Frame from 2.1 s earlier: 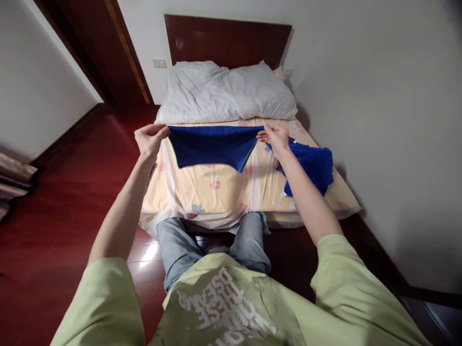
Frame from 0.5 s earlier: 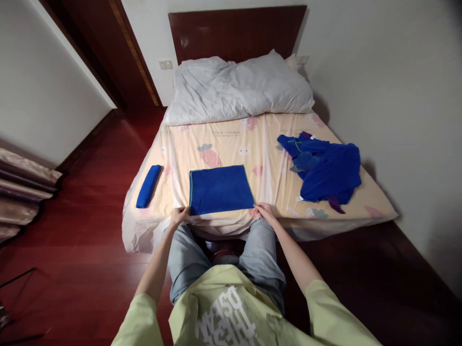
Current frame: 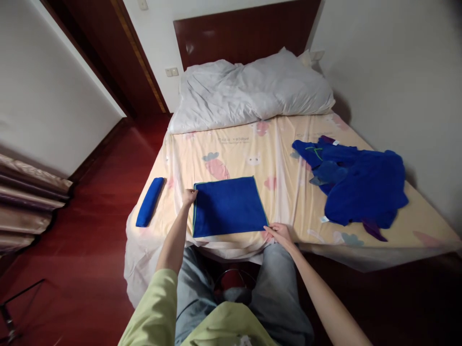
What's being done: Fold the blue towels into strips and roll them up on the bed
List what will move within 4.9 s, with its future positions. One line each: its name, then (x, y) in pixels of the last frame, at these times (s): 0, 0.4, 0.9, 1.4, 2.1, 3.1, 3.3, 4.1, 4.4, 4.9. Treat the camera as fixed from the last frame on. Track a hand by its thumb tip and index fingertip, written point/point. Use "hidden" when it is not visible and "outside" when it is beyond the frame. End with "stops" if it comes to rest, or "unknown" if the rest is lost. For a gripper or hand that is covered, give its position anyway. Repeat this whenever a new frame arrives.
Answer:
left hand: (197, 190)/(196, 193) (196, 184)/(195, 185) (210, 201)/(210, 193) (208, 217)/(203, 206) (194, 240)/(199, 231) (193, 235)/(197, 229) (193, 233)/(196, 228) (188, 229)/(190, 229) (188, 228)/(191, 229) (190, 226)/(191, 225)
right hand: (264, 226)/(267, 230) (264, 225)/(268, 230) (264, 224)/(268, 229) (265, 223)/(269, 229) (269, 229)/(267, 226) (267, 227)/(259, 220) (265, 224)/(260, 218) (268, 220)/(266, 218) (266, 217)/(265, 219) (266, 217)/(265, 219)

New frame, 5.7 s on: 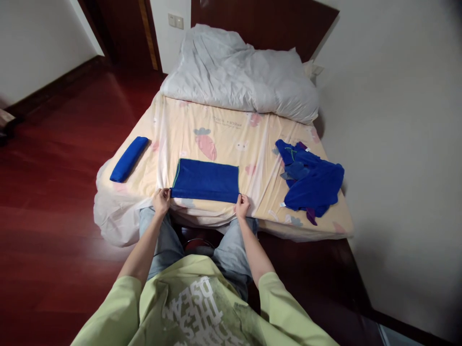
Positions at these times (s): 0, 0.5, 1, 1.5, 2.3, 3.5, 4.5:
left hand: (170, 190)/(170, 191) (170, 191)/(171, 190) (173, 196)/(180, 193) (175, 198)/(180, 193) (174, 189)/(174, 189) (172, 186)/(169, 184) (177, 190)/(181, 188)
right hand: (240, 194)/(239, 195) (239, 198)/(237, 197) (238, 203)/(232, 199) (236, 206)/(233, 199) (238, 200)/(236, 196) (238, 196)/(238, 198) (237, 200)/(232, 196)

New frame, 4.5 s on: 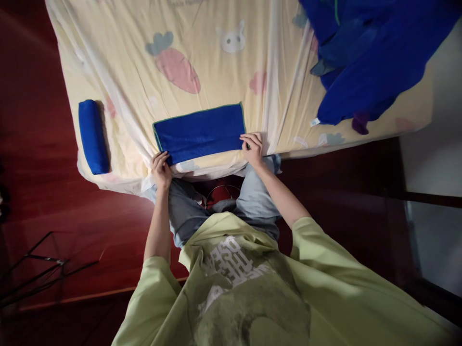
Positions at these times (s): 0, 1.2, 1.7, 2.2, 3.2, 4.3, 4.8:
blue towel with green trim: (200, 134) (204, 141) (202, 143) (203, 142) (203, 146) stops
left hand: (166, 160)/(170, 156) (159, 157)/(160, 165) (157, 156)/(156, 159) (167, 161)/(169, 157) (160, 151)/(158, 162) (168, 158)/(165, 155) (166, 159)/(162, 157)
right hand: (244, 142)/(238, 140) (245, 135)/(249, 143) (243, 139)/(246, 142) (243, 144)/(238, 143) (247, 134)/(249, 141) (236, 154)/(230, 149) (238, 150)/(231, 151)

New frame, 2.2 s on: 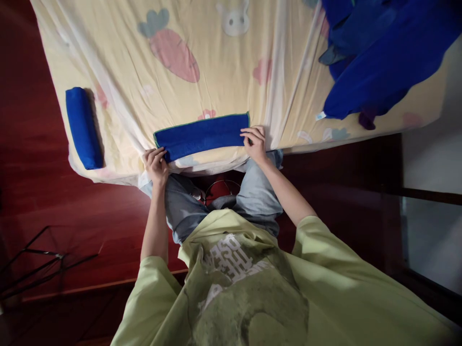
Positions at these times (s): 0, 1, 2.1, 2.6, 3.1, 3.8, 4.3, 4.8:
blue towel with green trim: (202, 136) (202, 140) (191, 146) (195, 147) (195, 146) (190, 146) (158, 142) (32, 150)
left hand: (164, 156)/(166, 152) (156, 146)/(155, 157) (165, 153)/(162, 149) (163, 154)/(158, 152) (159, 155)/(158, 155) (176, 155)/(177, 145) (155, 166)/(164, 158) (116, 183)/(116, 170)
right hand: (244, 138)/(239, 137) (249, 128)/(251, 135) (237, 149)/(231, 145) (239, 145)/(231, 146) (238, 144)/(233, 145) (234, 147)/(229, 141) (224, 116)/(218, 115) (75, 86)/(80, 91)

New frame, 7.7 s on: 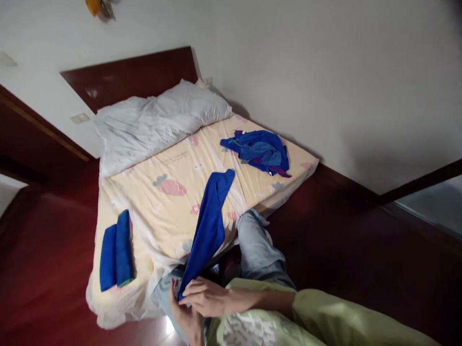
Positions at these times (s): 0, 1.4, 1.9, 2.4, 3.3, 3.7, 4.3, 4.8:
long blue towel: (210, 223) (210, 220) (210, 221) (215, 236) (229, 250) (210, 264) (200, 218) (222, 215)
right hand: (188, 301)/(178, 301) (203, 267)/(202, 275) (203, 272)/(201, 282) (219, 235)/(220, 234) (261, 207)/(267, 210) (267, 187)/(273, 193) (276, 165)/(280, 173) (267, 166)/(271, 175)

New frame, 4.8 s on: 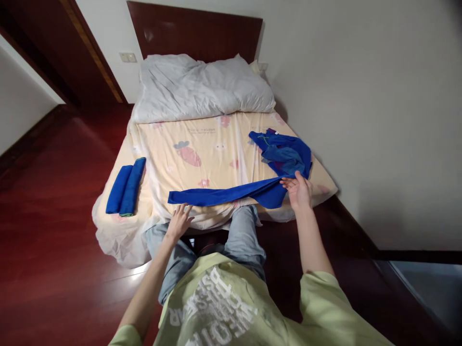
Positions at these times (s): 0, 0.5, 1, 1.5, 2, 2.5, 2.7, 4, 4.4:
long blue towel: (227, 195) (247, 195) (214, 190) (207, 200) (203, 206) (210, 187) (212, 148) (210, 187) (208, 185)
left hand: (193, 214)/(194, 206) (180, 201)/(185, 197) (133, 181)/(131, 181) (114, 198)/(113, 196) (102, 201)/(105, 197) (130, 167)/(132, 169) (121, 121)/(122, 124) (157, 211)/(159, 213) (158, 183)/(158, 179)
right hand: (295, 166)/(294, 176) (322, 169)/(316, 178) (311, 167)/(306, 176) (310, 169)/(307, 179) (306, 174)/(307, 182) (286, 161)/(286, 163) (287, 130)/(286, 133) unknown

